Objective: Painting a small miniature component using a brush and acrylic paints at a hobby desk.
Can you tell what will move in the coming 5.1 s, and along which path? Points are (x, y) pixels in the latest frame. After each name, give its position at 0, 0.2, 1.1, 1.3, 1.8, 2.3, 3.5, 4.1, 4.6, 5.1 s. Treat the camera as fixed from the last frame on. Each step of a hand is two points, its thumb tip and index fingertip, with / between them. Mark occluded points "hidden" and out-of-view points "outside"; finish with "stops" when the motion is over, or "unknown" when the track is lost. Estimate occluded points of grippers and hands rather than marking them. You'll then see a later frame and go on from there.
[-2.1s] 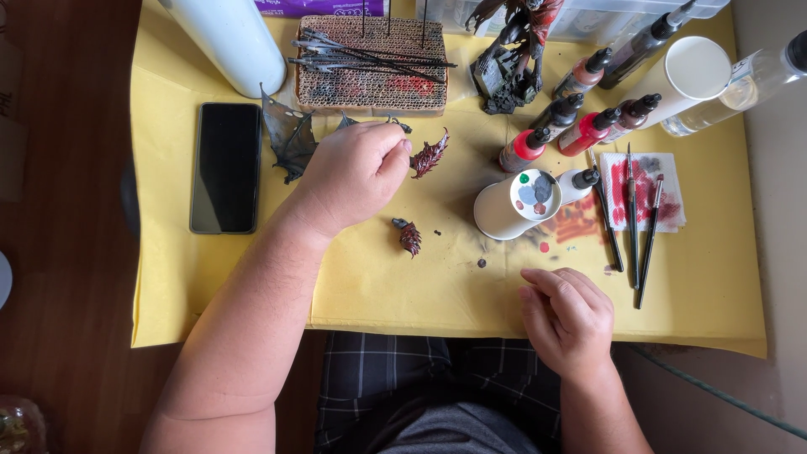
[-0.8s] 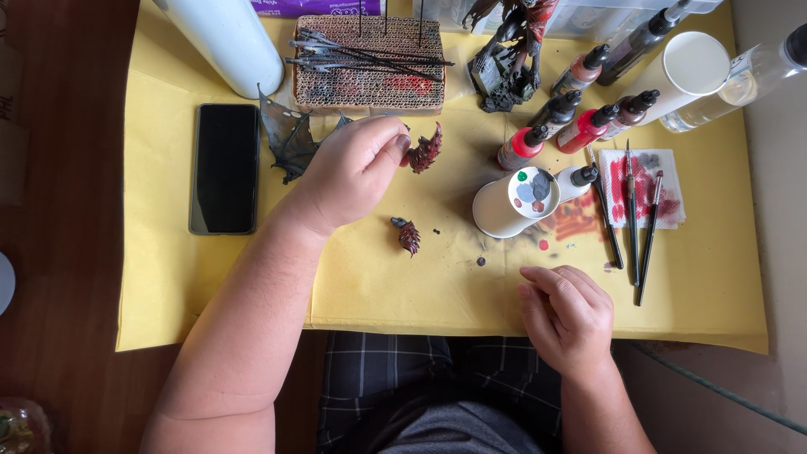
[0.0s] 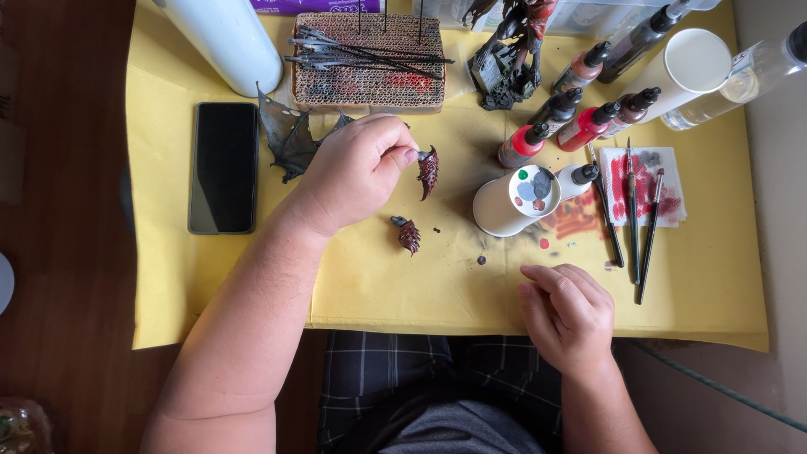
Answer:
dark red spiky miniature part (shorter): (407, 235) (407, 235) (407, 235) (407, 235) (409, 228) (416, 222) (403, 203) stops
left hand: (410, 147)/(401, 159) (416, 151)/(407, 168) (385, 221)/(384, 216) (389, 225)/(391, 214) (394, 210)/(391, 218) (401, 199)/(400, 207) (377, 198)/(378, 195) (245, 124)/(267, 157) (225, 133)/(237, 128) (240, 118)/(247, 142)
right hand: (527, 280)/(525, 271) (527, 279)/(524, 271) (530, 278)/(527, 270) (529, 279)/(526, 270) (530, 280)/(527, 271) (533, 277)/(529, 270) (531, 278)/(527, 270) (526, 277)/(522, 270) (516, 282)/(530, 300) (544, 281)/(524, 277)

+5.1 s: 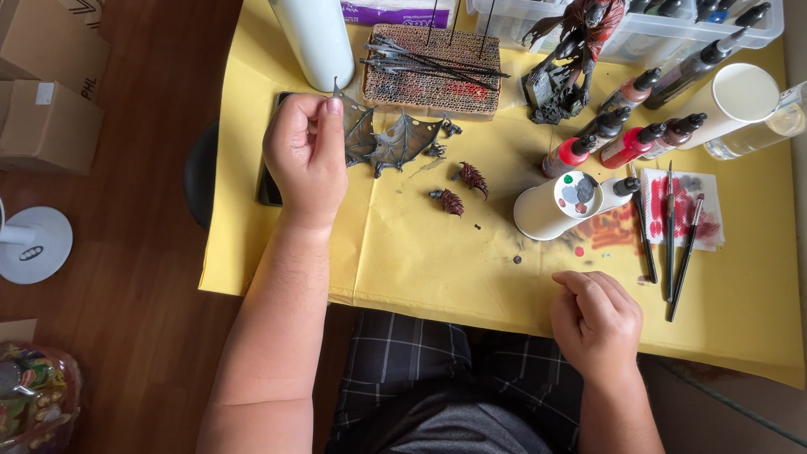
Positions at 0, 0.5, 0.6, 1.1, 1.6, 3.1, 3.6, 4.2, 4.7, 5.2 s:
gray miniature bat wings: (378, 141) (378, 141) (378, 141) (398, 133) (375, 111) (385, 112) (395, 127) (399, 129) (418, 134) (418, 134)
left hand: (330, 102)/(331, 124) (354, 117)/(364, 110) (375, 133)/(378, 122) (382, 138)/(385, 112) (359, 116)/(345, 136) (362, 117)/(355, 141) (373, 127)/(372, 137) (376, 127)/(369, 119) (412, 140)/(389, 163) (396, 125)/(410, 134)
right hand: (579, 286)/(560, 279) (556, 281)/(566, 299) (555, 282)/(565, 298) (557, 283)/(567, 297) (557, 284)/(568, 298) (558, 282)/(569, 298) (558, 282)/(567, 298) (560, 282)/(564, 296) (564, 283)/(568, 292) (561, 293)/(566, 306)

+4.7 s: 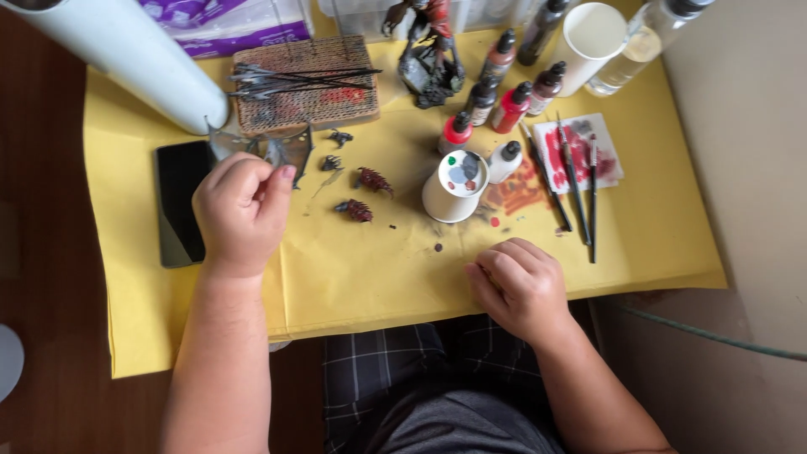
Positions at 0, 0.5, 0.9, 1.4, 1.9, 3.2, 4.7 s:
black flat-tipped paintbrush: (593, 198) (593, 198) (593, 198) (593, 198) (593, 198) (595, 179) (672, 106)
left hand: (288, 165)/(274, 193) (261, 156)/(276, 162) (435, 217)/(428, 142) (463, 209)/(456, 108) (488, 204)/(450, 103) (519, 244)/(536, 234) (583, 199)/(583, 156)
right hand: (476, 261)/(482, 269) (474, 273)/(484, 283) (477, 273)/(489, 284) (478, 271)/(490, 283) (480, 270)/(489, 283) (602, 206)/(616, 184) (643, 103)/(633, 115)

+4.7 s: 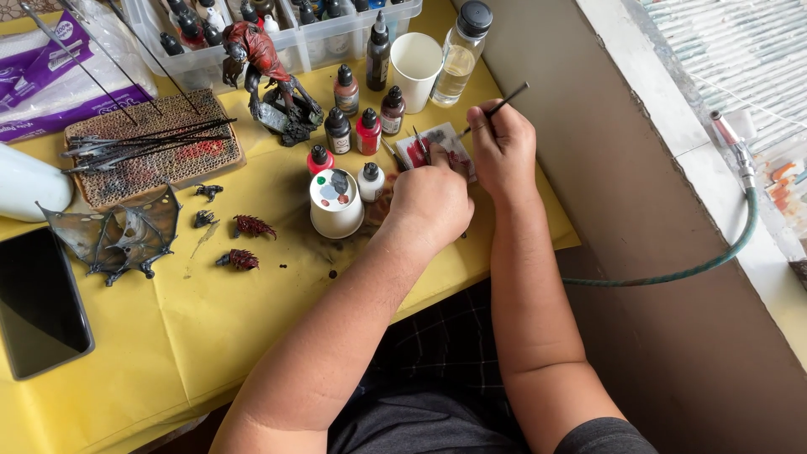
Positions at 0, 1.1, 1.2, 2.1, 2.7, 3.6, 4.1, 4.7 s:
black flat-tipped paintbrush: (494, 108) (493, 111) (495, 113) (466, 183) (456, 187) stops
left hand: (458, 197)/(450, 159) (462, 185)/(459, 156) (463, 186)/(459, 157) (447, 401)/(426, 404) (299, 346)/(317, 360) (80, 291)/outside (76, 291)/outside (81, 291)/outside
right hand: (475, 109)/(472, 120) (477, 113)/(474, 124) (478, 112)/(476, 124) (472, 202)/(460, 175) (444, 235)/(453, 189) (454, 226)/(462, 193) stops

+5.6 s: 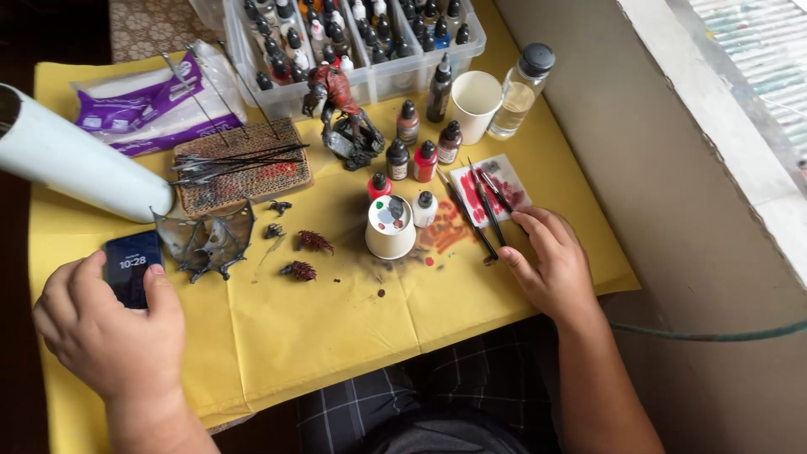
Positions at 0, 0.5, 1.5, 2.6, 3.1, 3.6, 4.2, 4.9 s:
dark red spiky miniature part (shorter): (300, 270) (300, 270) (300, 270) (300, 270) (300, 270) (302, 269) (307, 247) (316, 217)
upturned paper cup with paint dabs: (391, 227) (391, 227) (392, 224) (406, 214) stops
white dropper bottle with black cap: (425, 209) (425, 209) (427, 207) (442, 187) stops
left hand: (152, 274)/(101, 260) (222, 203)/(227, 221) (391, 257)/(370, 209) (251, 213)/(248, 216) (259, 265)/(263, 277) (270, 273)/(272, 277) (278, 239)/(275, 240) (284, 226)/(284, 238)
right hand: (502, 249)/(514, 216) (499, 246)/(512, 214) (425, 226)/(420, 182) unknown

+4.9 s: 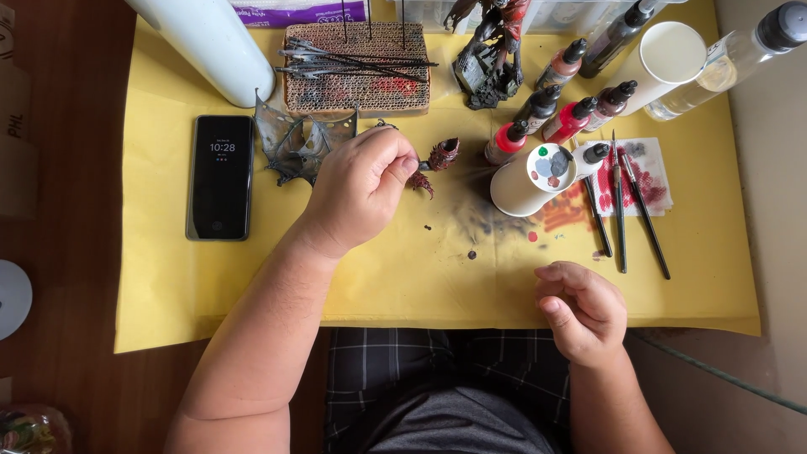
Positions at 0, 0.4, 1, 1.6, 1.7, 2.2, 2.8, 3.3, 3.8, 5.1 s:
dark red spiky miniature part (longer): (421, 183) (421, 183) (421, 183) (421, 183) (421, 183) (421, 183) (421, 183) (421, 183) (421, 183) (470, 215)
left hand: (409, 155)/(405, 169) (407, 151)/(404, 172) (407, 146)/(404, 169) (405, 152)/(413, 178) (403, 152)/(416, 175) (409, 155)/(408, 178) (419, 146)/(415, 149) (414, 149)/(412, 147) (392, 194)/(389, 178) (442, 217)/(431, 223)

